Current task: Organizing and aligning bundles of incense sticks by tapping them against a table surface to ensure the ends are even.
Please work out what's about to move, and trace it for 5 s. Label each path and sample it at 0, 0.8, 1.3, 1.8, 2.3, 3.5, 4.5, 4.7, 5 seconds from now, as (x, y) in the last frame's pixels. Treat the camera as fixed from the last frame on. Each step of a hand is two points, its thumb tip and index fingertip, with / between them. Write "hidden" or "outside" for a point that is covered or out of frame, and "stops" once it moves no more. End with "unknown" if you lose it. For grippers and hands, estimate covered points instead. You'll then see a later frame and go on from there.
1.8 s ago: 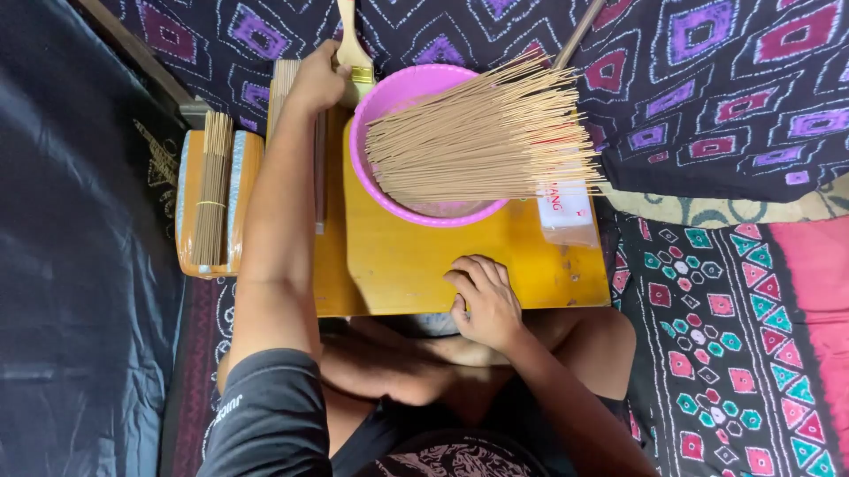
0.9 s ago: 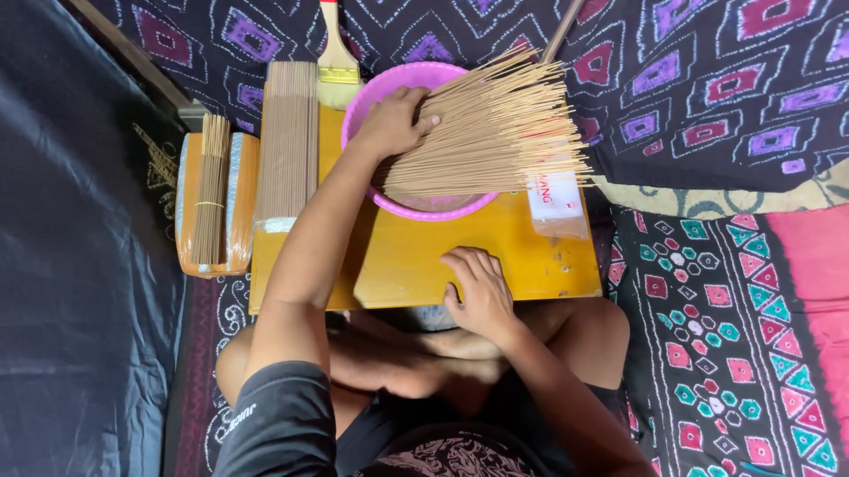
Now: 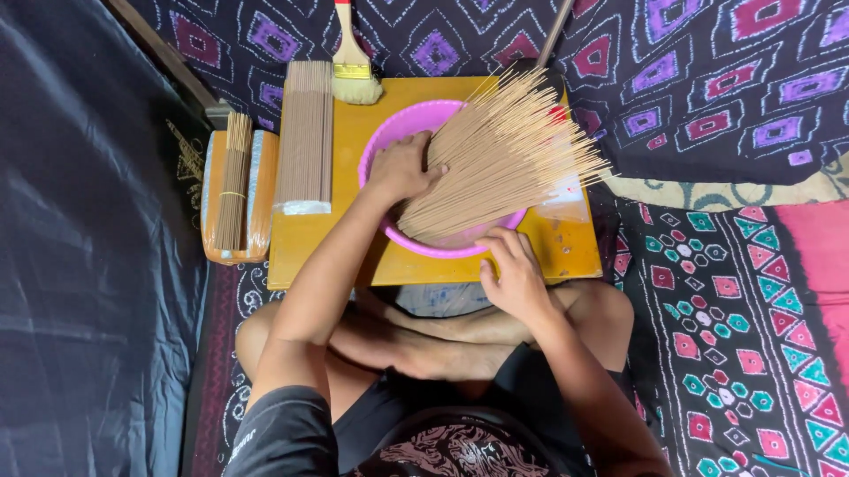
loose pile of incense sticks: (491, 162) (493, 166) (495, 169) (495, 169) (489, 163) (477, 149) (469, 121) (466, 123) (426, 160)
gathered bundle of incense sticks: hidden (449, 126) (436, 104) (405, 104) (384, 107) (353, 122) (376, 150) (380, 149) (445, 146)
left hand: (438, 170)/(426, 137) (438, 163)/(432, 139) (435, 149)/(432, 121) (417, 128)/(413, 100) (403, 130)/(395, 100) (383, 139)/(368, 115) (406, 181)/(402, 165) (416, 183)/(405, 166) (460, 191)/(451, 171)
right hand: (483, 262)/(474, 244) (486, 260)/(479, 244) (499, 234)/(490, 232) (491, 229)/(487, 228) (480, 226)/(443, 188) (461, 215)/(434, 189) (439, 188)/(423, 155) (450, 205)/(431, 159) (462, 194)/(459, 147)

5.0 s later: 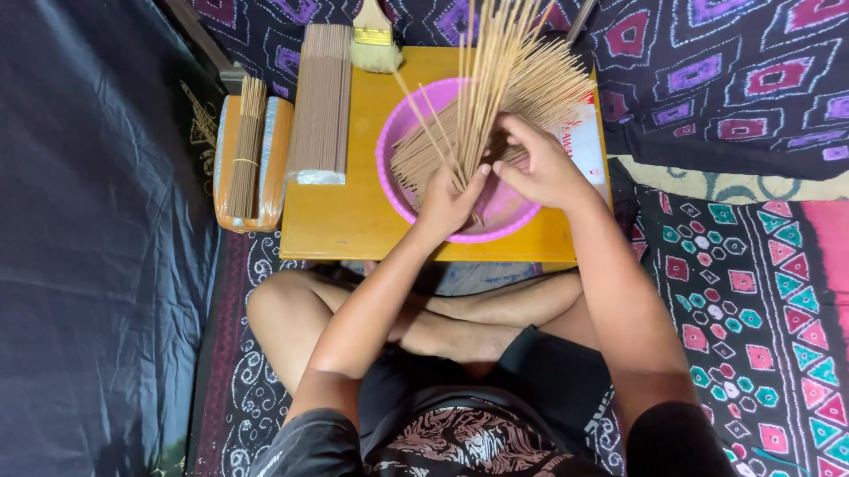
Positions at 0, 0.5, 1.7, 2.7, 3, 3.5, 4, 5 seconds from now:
loose pile of incense sticks: (511, 109) (511, 109) (511, 109) (511, 109) (511, 109) (511, 109) (511, 109) (484, 121)
gathered bundle of incense sticks: (475, 122) (531, 122) (515, 131) (502, 131) (422, 124) (424, 119) (422, 117) (431, 118)
left hand: (487, 171)/(479, 149) (518, 192)/(505, 166) (513, 202)/(498, 178) (499, 194)/(492, 183) (450, 168)/(454, 156) stops
right hand: (489, 174)/(489, 124) (495, 144)/(499, 113) (465, 153)/(482, 144) (465, 176)/(510, 107) (491, 218)/(485, 207) (498, 205)/(493, 184) (491, 171)/(485, 162) (513, 136)/(514, 137)

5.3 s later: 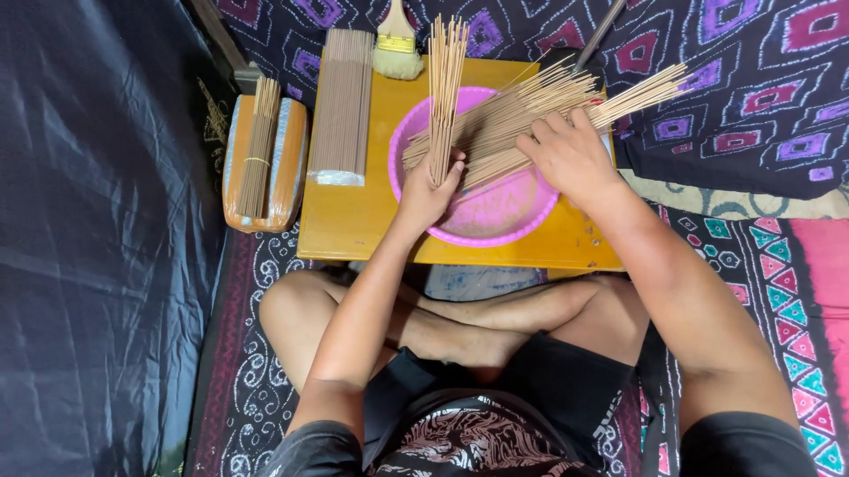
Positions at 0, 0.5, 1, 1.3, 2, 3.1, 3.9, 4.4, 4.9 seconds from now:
loose pile of incense sticks: (511, 123) (512, 134) (502, 136) (496, 137) (510, 146) stops
gathered bundle of incense sticks: (442, 122) (424, 127) (419, 129) (427, 128) (408, 124) (433, 125) (495, 140) (495, 141) (488, 140)
left hand: (461, 169)/(463, 157) (446, 167)/(447, 155) (442, 167)/(443, 152) (445, 170)/(446, 157) (439, 160)/(439, 150) (464, 168)/(465, 158) (522, 216)/(486, 159) (504, 215)/(497, 174) (495, 200)/(493, 191)
right hand: (530, 143)/(526, 143) (507, 192)/(492, 153) (473, 129)/(459, 104) (475, 131)/(460, 126) (494, 87)/(491, 82) (554, 164)/(544, 150) (514, 180)/(514, 181) (501, 177)/(508, 175) (548, 143)/(529, 113)

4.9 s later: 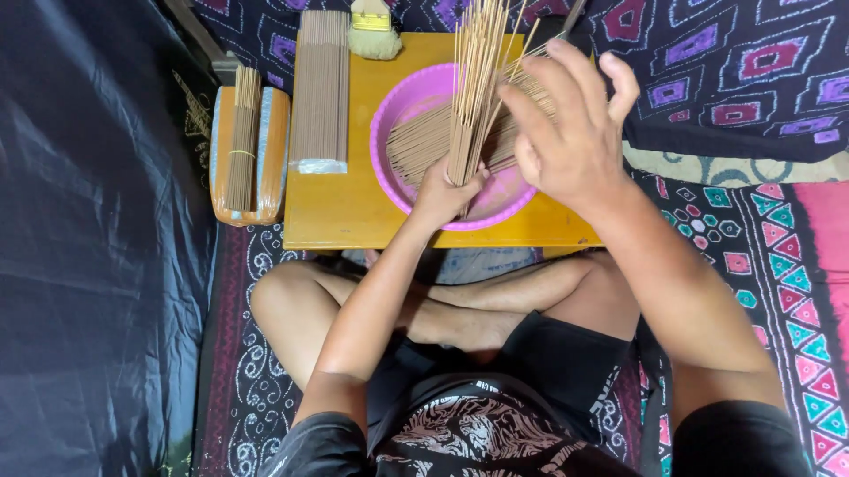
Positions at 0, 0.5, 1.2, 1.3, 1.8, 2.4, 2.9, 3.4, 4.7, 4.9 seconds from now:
gathered bundle of incense sticks: (471, 117) (487, 116) (433, 119) (433, 118) (429, 118) (487, 119) (489, 124) (493, 120) (499, 126) (489, 122)
left hand: (481, 179)/(479, 169) (487, 182)/(487, 158) (459, 168)/(457, 155) (460, 168)/(457, 156) (458, 168)/(455, 155) (479, 183)/(470, 171) (490, 190)/(472, 164) (498, 179)/(471, 131) (502, 187)/(480, 167) (492, 179)/(476, 167)
right hand: (527, 114)/(504, 83) (454, 133)/(453, 64) (513, 178)/(511, 161) (513, 170)/(509, 157) (513, 158)/(518, 159) (442, 155)/(451, 109) (449, 153)/(459, 141) (444, 135)/(470, 118) (452, 145)/(465, 144) (440, 166)/(451, 133)

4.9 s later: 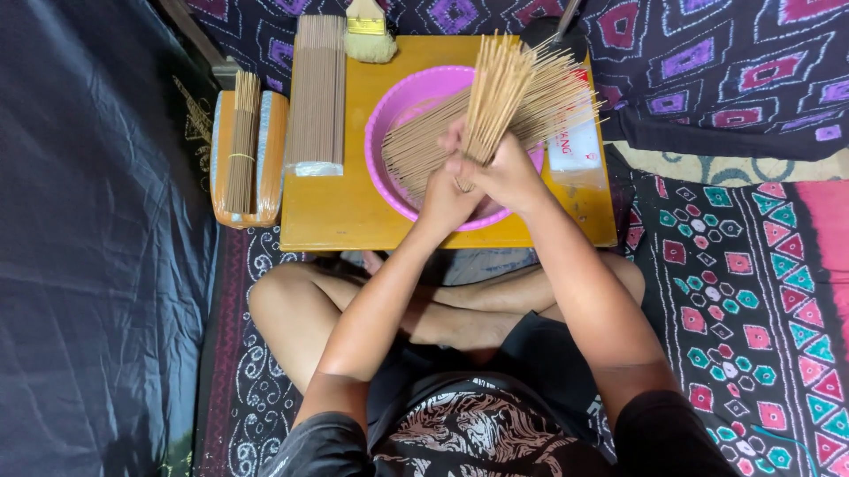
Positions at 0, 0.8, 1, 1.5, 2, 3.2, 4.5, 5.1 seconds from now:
gathered bundle of incense sticks: (486, 125) (402, 118) (403, 117) (393, 120) (400, 116) (486, 117) (494, 118) (500, 118)
left hand: (491, 181)/(474, 169) (439, 155)/(429, 145) (439, 155)/(430, 145) (431, 153)/(424, 144) (438, 152)/(430, 142) (498, 181)/(481, 139) (504, 182)/(470, 133) (503, 180)/(482, 153)
right hand: (437, 169)/(448, 136) (503, 143)/(512, 136) (498, 140)/(514, 135) (500, 139)/(517, 134) (534, 129)/(527, 126) (510, 123)/(519, 95) (448, 140)/(473, 115) (456, 137)/(473, 124)

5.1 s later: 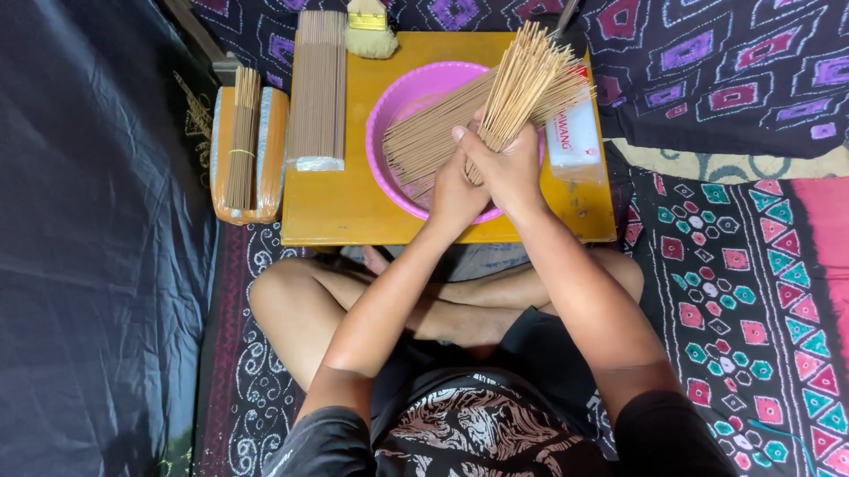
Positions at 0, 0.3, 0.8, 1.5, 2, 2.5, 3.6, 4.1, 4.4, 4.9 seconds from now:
gathered bundle of incense sticks: (504, 117) (504, 116) (497, 119) (500, 117) (497, 113) (486, 120) (437, 114) (449, 115) (450, 116) (445, 121)
left hand: (506, 179)/(486, 152) (505, 187)/(484, 151) (498, 189)/(488, 166) (503, 183)/(482, 154) (499, 176)/(476, 142) (493, 189)/(479, 169) (460, 159)/(448, 146) stops
right hand: (461, 135)/(478, 123) (466, 135)/(485, 124) (447, 149)/(462, 117) (451, 147)/(463, 129) (449, 137)/(467, 118) (442, 142)/(470, 126) (512, 162)/(524, 137) (501, 136)/(512, 124) (492, 130)/(507, 123) (528, 120)/(524, 117)

